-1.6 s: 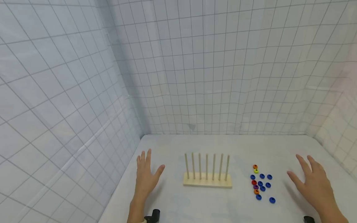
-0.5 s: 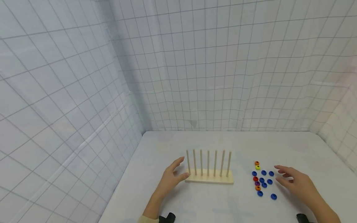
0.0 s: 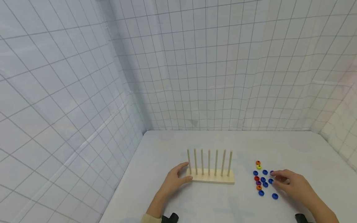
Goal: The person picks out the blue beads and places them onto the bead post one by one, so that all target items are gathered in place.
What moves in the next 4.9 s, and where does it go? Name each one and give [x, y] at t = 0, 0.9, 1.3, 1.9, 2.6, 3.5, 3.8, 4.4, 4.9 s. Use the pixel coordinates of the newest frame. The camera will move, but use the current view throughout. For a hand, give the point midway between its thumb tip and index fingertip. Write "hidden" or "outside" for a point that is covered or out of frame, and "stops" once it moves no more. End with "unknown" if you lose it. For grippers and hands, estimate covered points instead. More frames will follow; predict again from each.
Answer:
blue bead: [271, 181] [272, 181] [275, 180] [273, 173] [263, 164] [246, 155] [241, 152] [235, 147] [232, 148]
right hand: [265, 179] [264, 182] [266, 180] [265, 174] [255, 165] [239, 156] [234, 153] [228, 149] [225, 149]

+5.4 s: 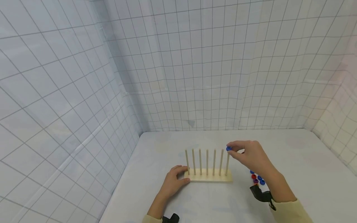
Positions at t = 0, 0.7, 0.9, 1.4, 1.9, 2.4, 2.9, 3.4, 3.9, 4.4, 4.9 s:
blue bead: [229, 149] [229, 151] [229, 152] [229, 154] [229, 156] [229, 158] [228, 160] [228, 162] [228, 164] [228, 166] [227, 169]
right hand: [222, 150] [222, 152] [223, 153] [222, 154] [222, 156] [222, 158] [221, 161] [222, 163] [221, 165] [221, 167] [221, 170]

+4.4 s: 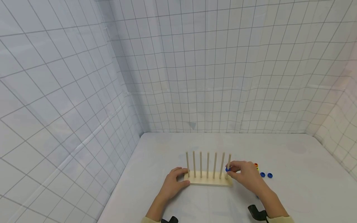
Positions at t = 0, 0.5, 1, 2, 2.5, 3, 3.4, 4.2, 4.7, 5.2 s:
blue bead: [228, 170] [227, 172] [227, 174] [227, 176] stops
right hand: [221, 170] [221, 173] [220, 175] [220, 177] [219, 179] [220, 177] [229, 171] [256, 168] [260, 171] [263, 174]

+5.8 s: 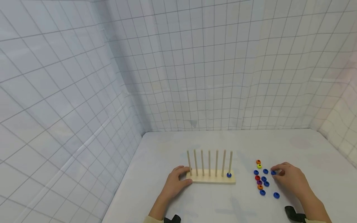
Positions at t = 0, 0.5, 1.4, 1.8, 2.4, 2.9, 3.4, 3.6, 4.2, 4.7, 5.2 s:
blue bead: [273, 173] [273, 173] [270, 169] [263, 168] [257, 164] [255, 161] [250, 158] [249, 157] [245, 154] [240, 151] [234, 149]
right hand: [266, 173] [267, 173] [262, 169] [255, 168] [249, 164] [247, 161] [242, 158] [241, 158] [237, 155] [232, 151] [227, 149]

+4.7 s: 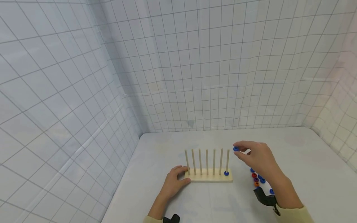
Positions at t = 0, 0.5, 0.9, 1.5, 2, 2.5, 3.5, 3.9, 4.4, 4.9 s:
blue bead: [237, 149] [231, 147] [229, 148] [229, 149] [229, 151] [229, 152] [228, 155] [228, 157] [228, 159] [228, 161]
right hand: [229, 150] [224, 148] [221, 149] [221, 150] unknown

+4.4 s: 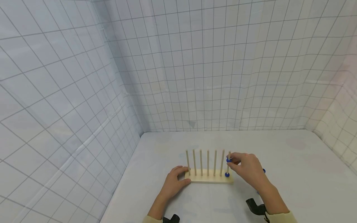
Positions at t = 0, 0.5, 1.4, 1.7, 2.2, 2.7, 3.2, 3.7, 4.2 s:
blue bead: [229, 160] [229, 162] [228, 167] [228, 168] [228, 169] [228, 171] [228, 172] stops
right hand: [222, 162] [222, 163] [221, 167] [221, 169] [221, 170] [220, 171] stops

